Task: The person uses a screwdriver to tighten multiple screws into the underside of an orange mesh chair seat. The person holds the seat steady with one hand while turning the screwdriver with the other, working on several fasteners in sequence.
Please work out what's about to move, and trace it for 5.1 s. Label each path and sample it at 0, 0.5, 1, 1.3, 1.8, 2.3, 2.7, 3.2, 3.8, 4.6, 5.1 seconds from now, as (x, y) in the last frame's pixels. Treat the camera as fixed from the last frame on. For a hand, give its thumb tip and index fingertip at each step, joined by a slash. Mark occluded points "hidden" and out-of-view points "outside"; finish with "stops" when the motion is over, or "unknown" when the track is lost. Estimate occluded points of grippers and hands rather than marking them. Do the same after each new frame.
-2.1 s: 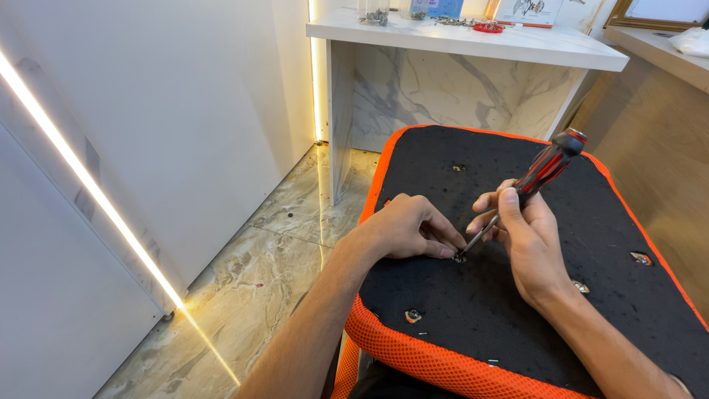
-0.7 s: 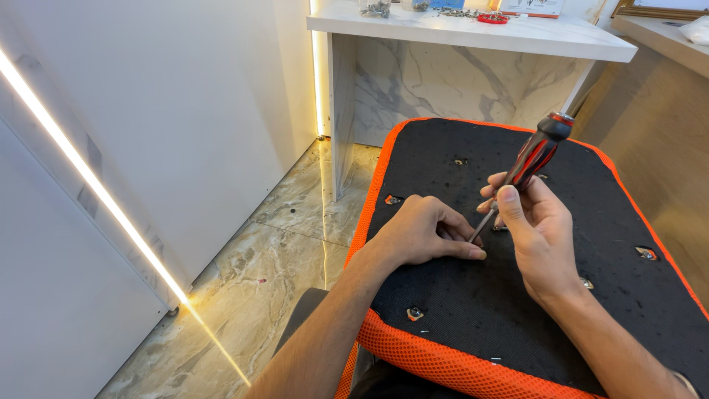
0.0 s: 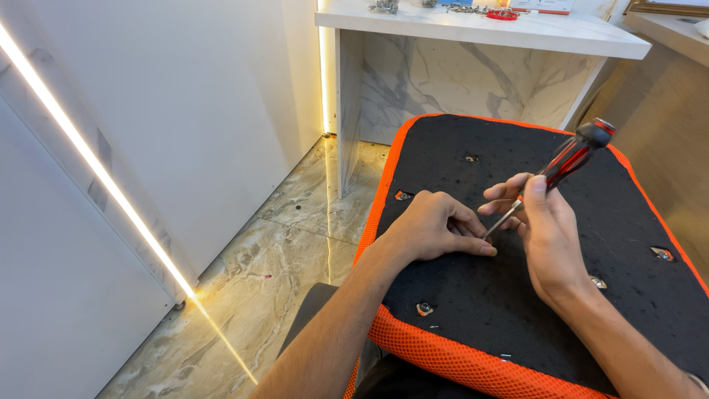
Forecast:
red and black screwdriver: (547, 181) (543, 181) (518, 176) (531, 180) (518, 171) (523, 175) (530, 178) (535, 184) (535, 183) (528, 174) (535, 178)
left hand: (490, 255)/(483, 239) (484, 256)/(482, 240) (480, 259)/(477, 242) (487, 249)/(473, 237) (476, 254)/(471, 237) (479, 252)/(475, 238) (480, 246)/(479, 235) (468, 253)/(476, 236) (455, 226)/(459, 196) (459, 218)/(452, 193) (458, 219)/(450, 193)
right hand: (538, 179)/(509, 186) (537, 182)/(513, 179) (507, 192)/(487, 171) (505, 181)/(494, 181) (513, 169)/(486, 168) (523, 175)/(494, 183) (513, 175)/(497, 182) (519, 176)/(506, 185) (553, 175)/(506, 176) (520, 175)/(505, 173) (520, 176)/(508, 174)

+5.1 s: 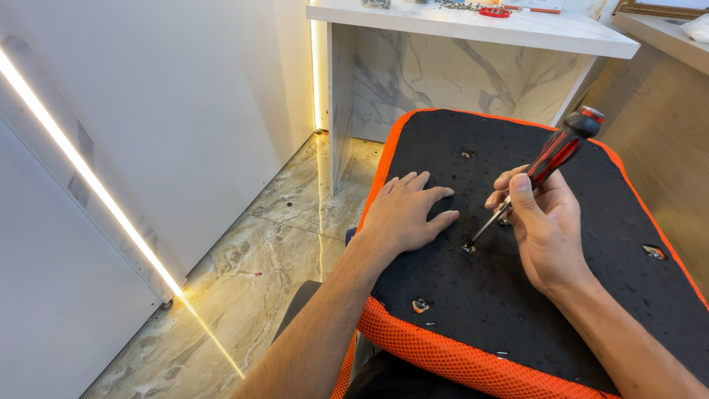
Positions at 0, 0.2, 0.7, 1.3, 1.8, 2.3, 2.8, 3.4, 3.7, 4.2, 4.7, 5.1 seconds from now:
red and black screwdriver: (534, 176) (531, 178) (528, 178) (519, 173) (521, 173) (518, 173) (524, 175) (527, 188) (547, 187) (624, 180) (590, 203) (596, 217)
left hand: (455, 217)/(447, 191) (455, 217)/(447, 191) (456, 218)/(447, 192) (456, 217)/(448, 191) (456, 218)/(447, 192) (456, 218)/(448, 192) (455, 218)/(447, 192) (456, 218)/(448, 192) (457, 219)/(449, 193) (504, 252)/(503, 222) (520, 223)/(517, 219) (504, 224)/(507, 214)
right hand: (519, 173)/(507, 172) (548, 172)/(502, 168) (549, 174)/(500, 173) (524, 174)/(498, 172) (523, 179)/(495, 177) (518, 175)/(498, 169) (519, 176)/(504, 172) (550, 170)/(525, 163) (570, 166)/(552, 161) (627, 163)/(630, 168) (584, 190)/(585, 195) (594, 212)/(589, 209)

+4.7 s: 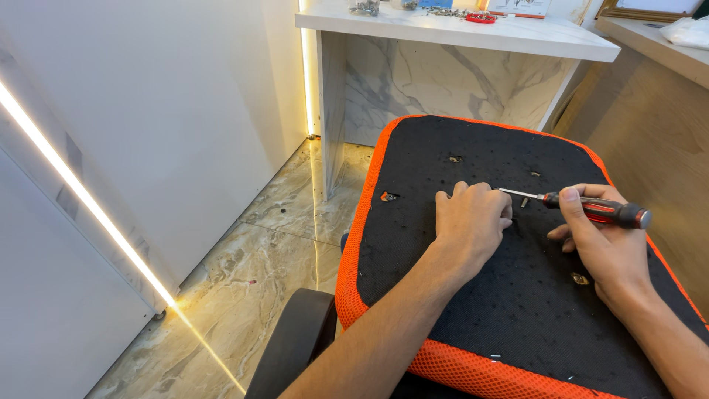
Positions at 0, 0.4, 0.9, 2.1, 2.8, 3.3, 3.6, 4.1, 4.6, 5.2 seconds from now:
red and black screwdriver: (574, 204) (580, 218) (590, 227) (594, 231) (597, 238) (596, 239) (594, 235) (589, 231) (576, 212) (601, 226)
left hand: (507, 225)/(504, 221) (492, 227)/(495, 216) (491, 225)/(492, 216) (496, 232)/(493, 216) (497, 245)/(488, 224) (497, 244)/(492, 224) (497, 244)/(492, 226) stops
right hand: (568, 192)/(569, 196) (578, 212)/(574, 210) (585, 219)/(579, 222) (596, 222)/(587, 227) (603, 231)/(592, 235) (599, 228)/(591, 237) (604, 227)/(592, 232) (581, 231)/(578, 224) (525, 214)/(516, 204) (547, 222)/(535, 229)

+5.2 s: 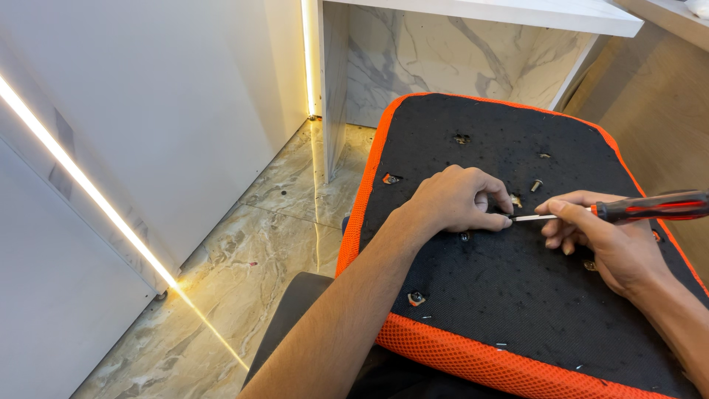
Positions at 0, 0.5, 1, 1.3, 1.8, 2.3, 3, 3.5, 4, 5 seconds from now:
red and black screwdriver: (615, 211) (615, 219) (610, 214) (614, 216) (613, 210) (612, 208) (606, 204) (599, 171) stops
left hand: (503, 228)/(503, 214) (505, 228)/(503, 212) (507, 233)/(502, 211) (510, 232)/(503, 212) (511, 234)/(501, 210) (511, 235)/(501, 211) (514, 238)/(499, 220) (513, 238)/(504, 220) (516, 238)/(502, 214) (518, 232)/(500, 210)
right hand: (558, 206)/(545, 213) (558, 214)/(553, 214) (550, 213)/(534, 211) (561, 211)/(544, 211) (568, 206)/(551, 208) (569, 206)/(553, 208) (559, 202)/(541, 195) (565, 182)/(543, 195) (564, 180)/(546, 190) (556, 183)/(540, 190)

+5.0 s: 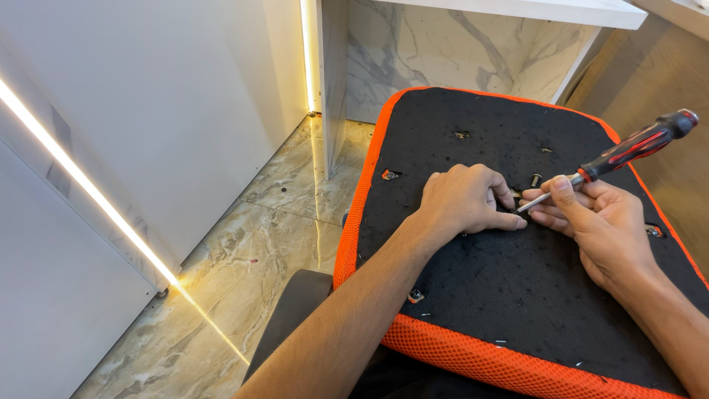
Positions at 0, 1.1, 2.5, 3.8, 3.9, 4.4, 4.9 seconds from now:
red and black screwdriver: (603, 165) (612, 178) (607, 181) (613, 180) (611, 179) stops
right hand: (559, 179)/(543, 187) (548, 195)/(544, 191) (556, 196)/(551, 196) stops

